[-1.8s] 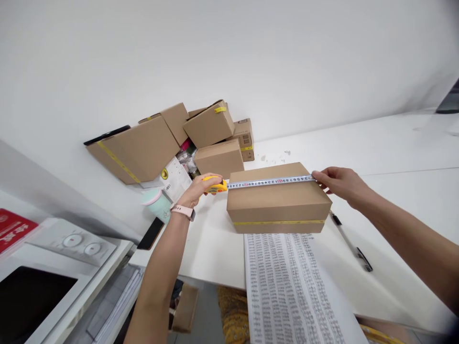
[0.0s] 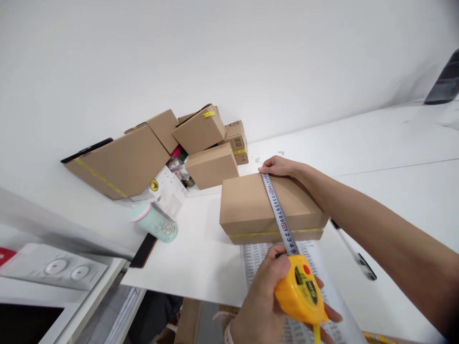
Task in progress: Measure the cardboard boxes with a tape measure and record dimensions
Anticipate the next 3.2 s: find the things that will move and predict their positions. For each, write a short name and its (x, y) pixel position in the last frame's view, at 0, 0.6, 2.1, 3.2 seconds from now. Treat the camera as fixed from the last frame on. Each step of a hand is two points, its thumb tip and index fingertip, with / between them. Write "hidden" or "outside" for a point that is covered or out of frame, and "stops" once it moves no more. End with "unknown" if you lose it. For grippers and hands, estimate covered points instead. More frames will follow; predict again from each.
cardboard box with yellow tape stripe: (271, 208) (272, 206) (260, 183) (260, 184)
yellow tape measure: (301, 290) (219, 253) (262, 218) (265, 222)
left hand: (283, 255)/(294, 257) (215, 243)/(216, 238) (260, 195)/(273, 208) (257, 197)/(277, 210)
right hand: (256, 171)/(266, 175) (331, 205)/(317, 202) (260, 150)/(257, 150) (257, 150)/(260, 157)

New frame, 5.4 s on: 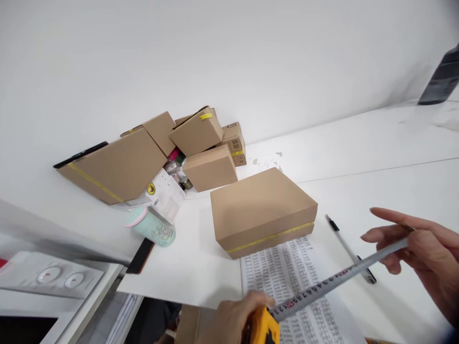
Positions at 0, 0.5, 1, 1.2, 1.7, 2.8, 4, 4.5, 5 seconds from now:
yellow tape measure: (263, 328) (282, 289) (245, 202) (243, 201) (240, 197) stops
black and clear pen: (350, 248) (350, 248) (344, 237) (345, 233) (434, 303) (348, 226) stops
printed paper sheet: (294, 294) (294, 294) (294, 294) (294, 294) (288, 304) (302, 299) stops
left hand: outside/(272, 303) (299, 318)/(265, 232) (249, 206)/(248, 188) (250, 203)/(247, 186) outside/(319, 292) (306, 272)/(309, 251) stops

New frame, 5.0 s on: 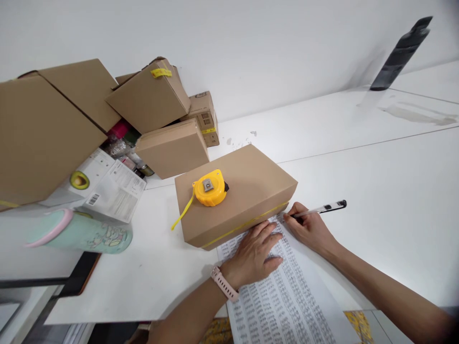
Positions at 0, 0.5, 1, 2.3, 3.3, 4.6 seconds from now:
yellow tape measure: (210, 188) (210, 188) (210, 188) (210, 188) (213, 188) (242, 312)
black and clear pen: (318, 210) (318, 210) (316, 210) (316, 209) (305, 234) (305, 234)
left hand: (282, 261)/(283, 237) (282, 261)/(283, 237) (281, 261)/(283, 237) (282, 262)/(284, 238) (224, 207)/(204, 181) (258, 343)/(232, 264)
right hand: (283, 216)/(291, 222) (284, 216)/(291, 222) (285, 216)/(292, 222) (285, 215)/(293, 221) (308, 212)/(288, 203) (342, 258)/(302, 259)

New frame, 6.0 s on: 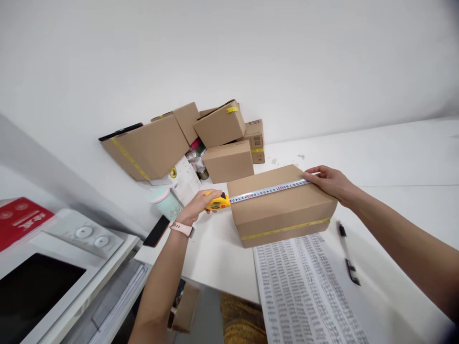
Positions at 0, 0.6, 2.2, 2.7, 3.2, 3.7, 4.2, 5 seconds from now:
cardboard box with yellow tape stripe: (280, 204) (280, 204) (280, 204) (280, 204) (280, 204) (280, 204) (280, 204) (272, 182)
yellow tape measure: (219, 202) (218, 201) (348, 282) (355, 286) (363, 287) (335, 295) (238, 303) (223, 212)
left hand: (223, 192)/(223, 202) (223, 191)/(223, 200) (340, 252)/(338, 254) (336, 242)/(337, 247) (345, 237)/(343, 242) (348, 270)/(342, 263) (253, 317)/(252, 277) (231, 195)/(235, 191)
right hand: (300, 175)/(305, 176) (301, 175)/(310, 183) (264, 165)/(277, 169) (263, 169)/(271, 175) (263, 169)/(271, 175) (272, 151)/(276, 162) (369, 211)/(352, 207) (302, 169)/(311, 159)

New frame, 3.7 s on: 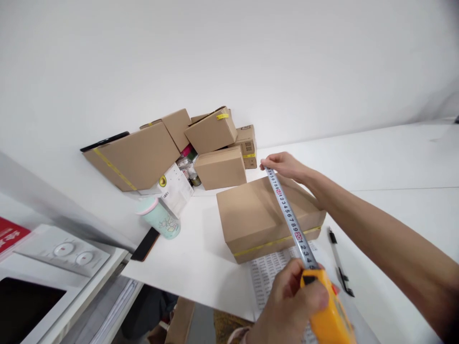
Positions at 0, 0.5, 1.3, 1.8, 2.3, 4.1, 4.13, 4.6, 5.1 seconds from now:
cardboard box with yellow tape stripe: (268, 217) (268, 217) (262, 191) (257, 189) (257, 189) hidden hidden (257, 187) (258, 215)
yellow tape measure: (326, 308) (230, 321) (212, 224) (254, 226) (253, 225) (250, 197) (250, 197) (248, 229) (218, 315)
left hand: (332, 290)/(328, 280) (241, 341)/(241, 294) (215, 210)/(221, 205) (255, 200)/(266, 216) (255, 197)/(266, 214) (250, 179)/(259, 188) (250, 179)/(259, 188) (245, 207)/(251, 210) (195, 311)/(209, 278)
right hand: (259, 159)/(264, 170) (355, 220)/(339, 215) (289, 178)/(298, 167) (274, 166)/(267, 153) (257, 154)/(261, 163) unknown

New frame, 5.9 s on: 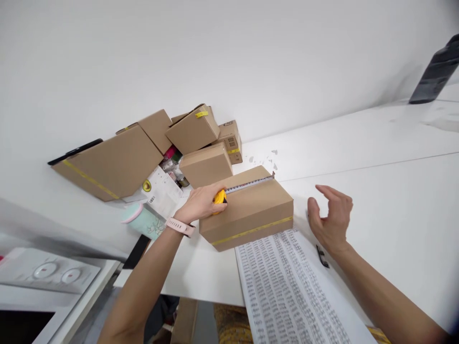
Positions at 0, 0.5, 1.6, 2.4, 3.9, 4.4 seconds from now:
black and clear pen: (318, 245) (318, 245) (327, 243) (329, 220) (326, 222) (324, 226)
left hand: (226, 203)/(228, 193) (225, 204)/(215, 167) outside/(315, 292) (292, 248)/(296, 242) stops
right hand: (312, 200)/(316, 184) (314, 199)/(316, 186) (326, 239)/(316, 227) (311, 210)/(308, 216) (293, 226)/(305, 235) (292, 227)/(303, 237)

